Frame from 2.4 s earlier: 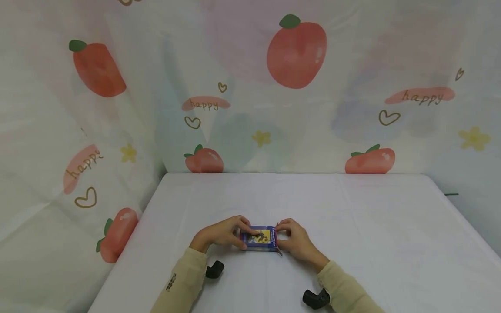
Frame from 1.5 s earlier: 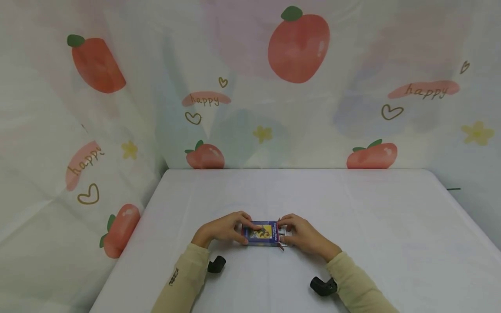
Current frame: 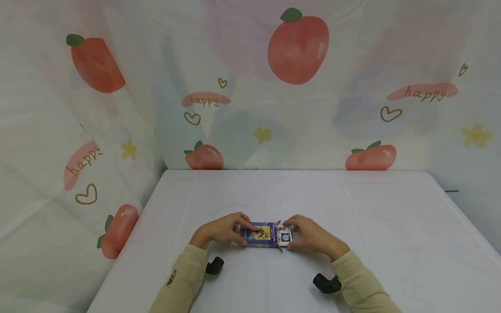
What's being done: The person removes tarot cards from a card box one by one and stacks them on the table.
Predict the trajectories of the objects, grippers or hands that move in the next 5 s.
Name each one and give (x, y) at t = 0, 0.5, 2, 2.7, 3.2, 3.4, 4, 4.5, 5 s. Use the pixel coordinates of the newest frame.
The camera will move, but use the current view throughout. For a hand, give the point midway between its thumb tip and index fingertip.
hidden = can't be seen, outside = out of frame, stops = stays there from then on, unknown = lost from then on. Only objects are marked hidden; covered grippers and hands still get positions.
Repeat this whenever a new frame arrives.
colorful illustrated tarot card: (283, 235) (286, 234) (291, 232) (293, 230) (295, 226) (301, 218) (311, 206) (318, 211) (317, 213)
right hand: (293, 236) (299, 235) (308, 232) (309, 227) (313, 215) (318, 205) (328, 192) (329, 194) (326, 200)

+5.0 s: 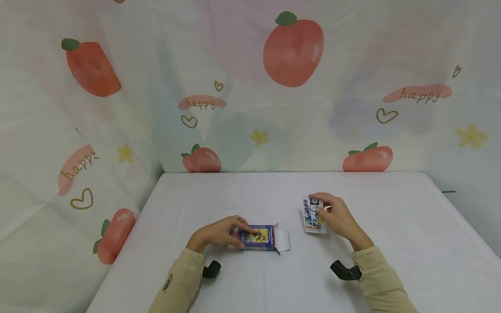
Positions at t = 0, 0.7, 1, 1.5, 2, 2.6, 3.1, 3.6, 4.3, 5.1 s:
right hand: (323, 202) (326, 208) (325, 211) (325, 212) (325, 212) (325, 212) (325, 212) (325, 213) (322, 205) (299, 217)

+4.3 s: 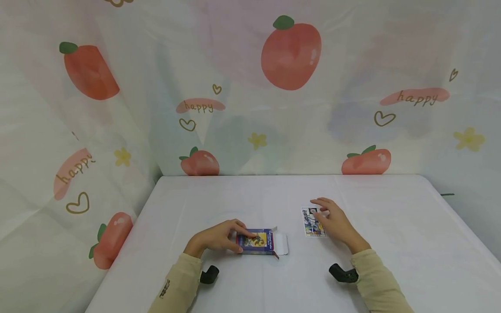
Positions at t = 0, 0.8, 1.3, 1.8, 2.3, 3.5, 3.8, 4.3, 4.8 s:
right hand: (320, 208) (297, 220) (285, 229) (286, 234) (285, 239) (282, 242) stops

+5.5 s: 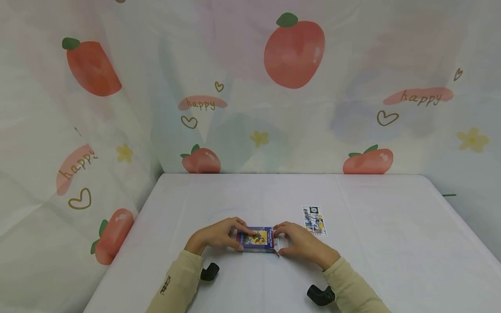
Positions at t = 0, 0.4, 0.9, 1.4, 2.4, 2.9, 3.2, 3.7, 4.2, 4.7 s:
white printed tarot card: hidden (280, 242) (281, 241) (281, 242) (291, 232) (297, 217) (302, 210) (313, 211) (318, 210) (317, 215)
right hand: (285, 244) (288, 243) (290, 241) (292, 241) (309, 223) (312, 210) (316, 201) (323, 197) (327, 198) (329, 205)

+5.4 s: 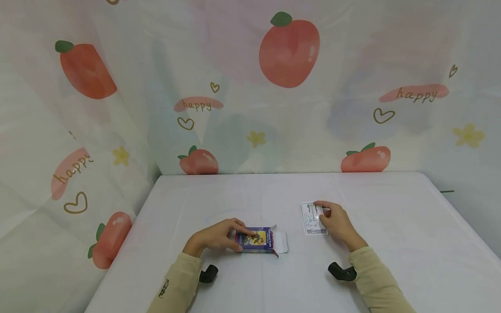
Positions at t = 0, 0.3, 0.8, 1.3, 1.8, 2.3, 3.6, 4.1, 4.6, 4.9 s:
right hand: (325, 210) (325, 210) (325, 211) (325, 212) (324, 212) (324, 209) (310, 207) (304, 211) (298, 224) (297, 234)

